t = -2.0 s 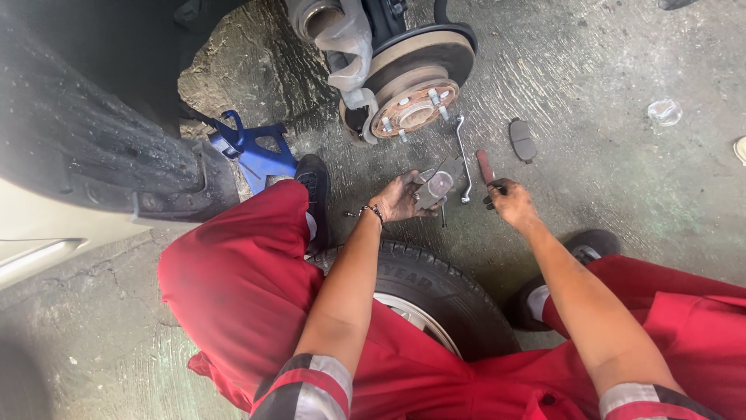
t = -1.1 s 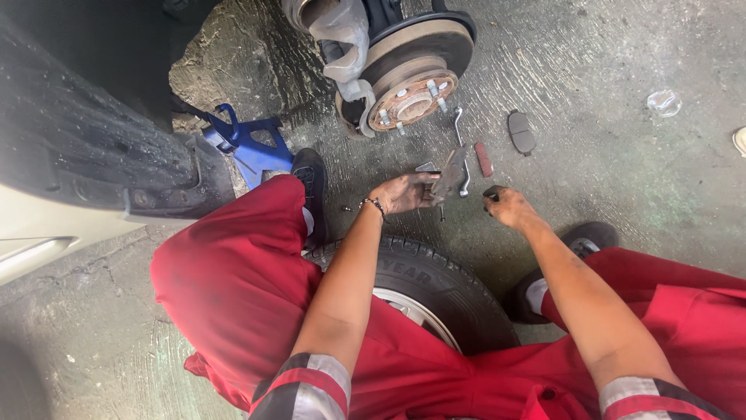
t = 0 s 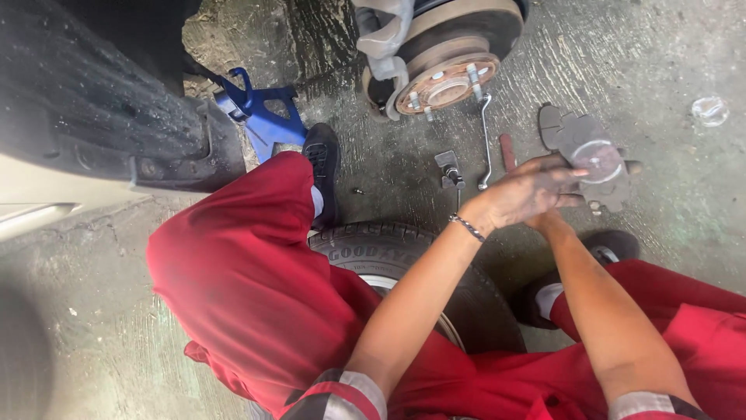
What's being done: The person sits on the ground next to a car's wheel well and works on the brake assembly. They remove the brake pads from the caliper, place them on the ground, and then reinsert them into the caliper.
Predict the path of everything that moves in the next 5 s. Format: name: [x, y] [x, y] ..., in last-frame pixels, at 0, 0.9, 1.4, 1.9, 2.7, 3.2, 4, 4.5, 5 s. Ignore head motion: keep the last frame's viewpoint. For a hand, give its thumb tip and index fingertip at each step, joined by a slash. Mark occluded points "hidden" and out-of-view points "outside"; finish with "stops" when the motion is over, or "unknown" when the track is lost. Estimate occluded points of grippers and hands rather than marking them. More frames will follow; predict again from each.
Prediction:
brake pad with ring mark: [596, 163] [582, 153] [458, 130] [430, 137] [452, 123] [488, 141] [539, 173] [522, 176] [538, 180]
dark grey brake pad: [550, 124] [550, 124] [529, 140] [527, 147] [533, 164] [541, 163] [568, 142] [577, 176] [577, 176]
left hand: [568, 176]/[584, 171] [594, 146]/[579, 171] [466, 112]/[463, 116] [433, 116]/[434, 130] [458, 106]/[453, 121] [493, 109]/[501, 140] [557, 152]/[536, 170] [526, 140]/[519, 147] [390, 69]/[401, 65]
right hand: [508, 201]/[512, 179] [503, 206]/[506, 192] [533, 166]/[555, 148] [513, 170]/[544, 149] [537, 170]/[533, 164] [530, 172]/[556, 167] [574, 102]/[538, 101] [521, 130]/[505, 144] [525, 141]/[523, 167]

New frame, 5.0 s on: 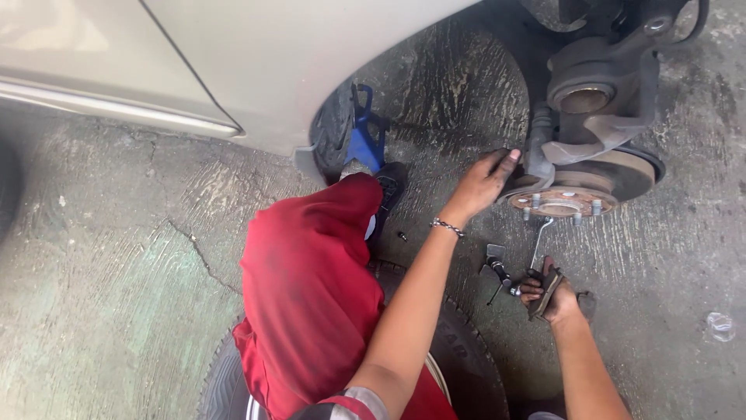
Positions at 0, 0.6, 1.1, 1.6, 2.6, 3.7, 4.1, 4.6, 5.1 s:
brake pad with ring mark: [545, 294] [541, 291] [540, 290] [543, 295] [578, 310] [617, 321] [592, 329] [608, 339] [600, 347]
red sandpaper strip: [548, 264] [548, 264] [548, 264] [548, 264] [548, 264] [548, 264] [548, 264] [548, 264] [578, 290]
left hand: [515, 153]/[508, 152] [522, 156]/[509, 164] [462, 138]/[465, 137] [493, 159]/[496, 156] [525, 162]/[525, 156] [524, 180]/[509, 166] [504, 175]/[504, 170] [517, 165]/[498, 172] [484, 165]/[473, 162]
right hand: [549, 257]/[540, 277] [546, 268]/[534, 278] [546, 271]/[535, 281] [550, 276]/[540, 285] [552, 287]/[538, 296] [552, 294]/[532, 298] [547, 303]/[528, 309] [531, 318]/[537, 329] [511, 305]/[524, 295]

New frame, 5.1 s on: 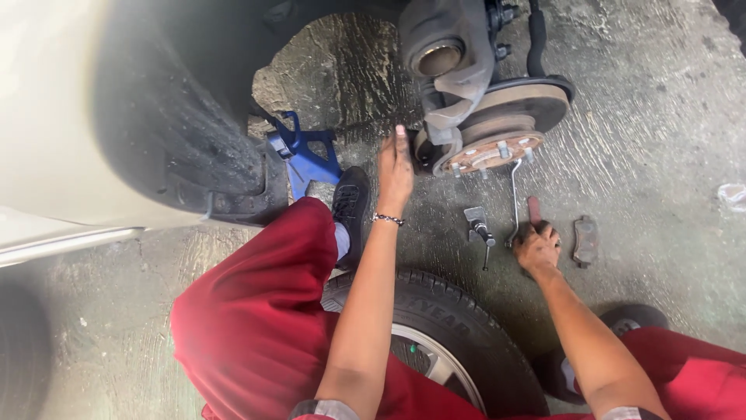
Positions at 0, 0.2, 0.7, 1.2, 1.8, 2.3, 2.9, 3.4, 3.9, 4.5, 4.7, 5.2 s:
red sandpaper strip: [534, 211] [549, 216] [493, 179] [382, 147] hidden hidden hidden hidden hidden hidden hidden hidden
left hand: [400, 130]/[400, 128] [401, 141]/[398, 137] [475, 187]/[478, 182] [400, 153]/[398, 148] [413, 125]/[424, 142] [406, 140]/[410, 128] [405, 137]/[412, 146] [396, 146]/[408, 129] [401, 149]/[405, 133] [408, 154]/[410, 132] [404, 161]/[404, 138] [407, 151]/[410, 132]
right hand: [514, 240]/[525, 225] [529, 219]/[545, 208] [495, 190]/[515, 172] [476, 162]/[501, 126] [500, 136]/[532, 91] [499, 130]/[533, 87] [507, 128]/[548, 89] [484, 146]/[516, 97] [499, 134]/[544, 87] [497, 135]/[544, 89] [501, 137]/[545, 92] [499, 136]/[550, 91]

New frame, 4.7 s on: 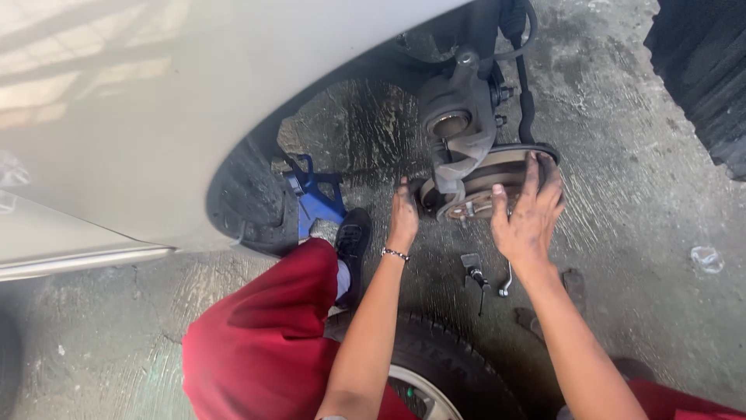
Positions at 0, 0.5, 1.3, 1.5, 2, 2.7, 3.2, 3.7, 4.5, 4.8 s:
left hand: [405, 208]/[406, 187] [408, 199]/[411, 183] [406, 189]/[412, 177] [407, 199]/[406, 180] [408, 198]/[407, 177] [398, 178]/[408, 182] [398, 179]/[416, 172] [403, 188]/[414, 179] [406, 193]/[406, 177] [396, 188]/[407, 178]
right hand: [496, 196]/[534, 162] [494, 195]/[538, 162] [495, 188]/[519, 157] [495, 193]/[516, 159] [506, 186]/[532, 157] [511, 182]/[531, 155] [511, 185]/[533, 155] [486, 188]/[519, 149] [477, 195]/[490, 163] [484, 192]/[499, 160]

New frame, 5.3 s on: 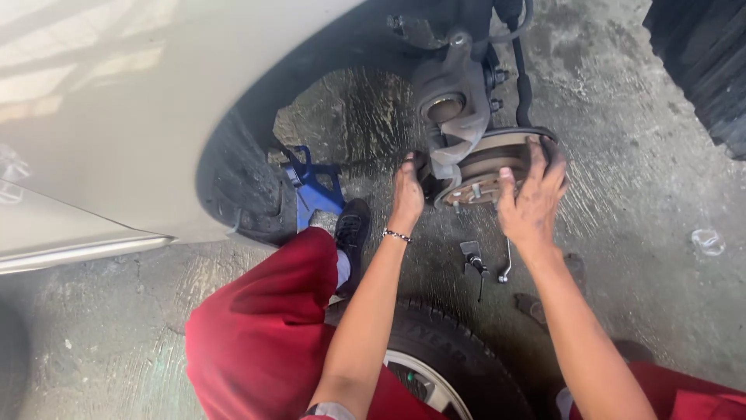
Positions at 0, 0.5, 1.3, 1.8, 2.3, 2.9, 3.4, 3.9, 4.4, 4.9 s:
left hand: [405, 163]/[418, 159] [406, 168]/[417, 159] [392, 170]/[403, 159] [404, 171]/[417, 162] [402, 181]/[409, 166] [398, 174]/[409, 160] [393, 168]/[410, 157] [396, 171]/[400, 158] [401, 170]/[406, 158] [403, 163]/[418, 158]
right hand: [503, 170]/[533, 139] [482, 175]/[511, 134] [488, 172]/[509, 136] [499, 168]/[524, 135] [512, 166]/[537, 137] [518, 164]/[549, 141] [518, 160]/[550, 138] [517, 163]/[552, 139] [515, 165]/[552, 139] [494, 171]/[515, 134]

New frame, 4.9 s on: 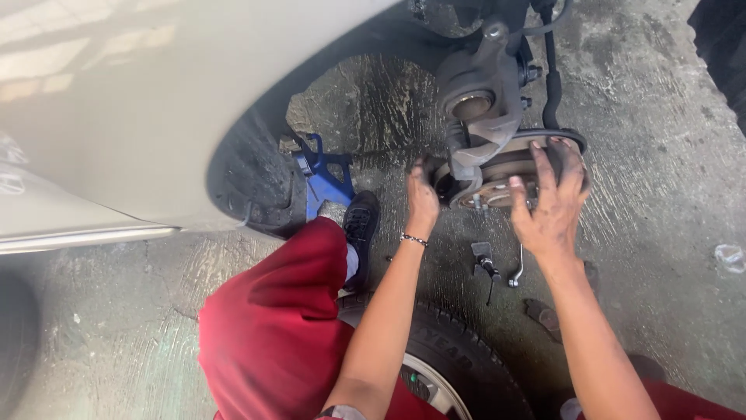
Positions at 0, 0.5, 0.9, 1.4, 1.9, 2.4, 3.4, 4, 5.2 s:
left hand: [415, 170]/[429, 165] [412, 175]/[428, 169] [414, 170]/[426, 163] [421, 174]/[437, 174] [408, 177]/[419, 168] [416, 175]/[425, 163] [419, 177]/[423, 161] [420, 179]/[421, 165] [400, 177]/[416, 167]
right hand: [512, 185]/[537, 148] [527, 173]/[550, 145] [526, 175]/[550, 146] [528, 176]/[557, 148] [540, 175]/[564, 153] [555, 173]/[577, 152] [548, 174]/[568, 146] [531, 171]/[549, 142] [534, 169]/[543, 142]

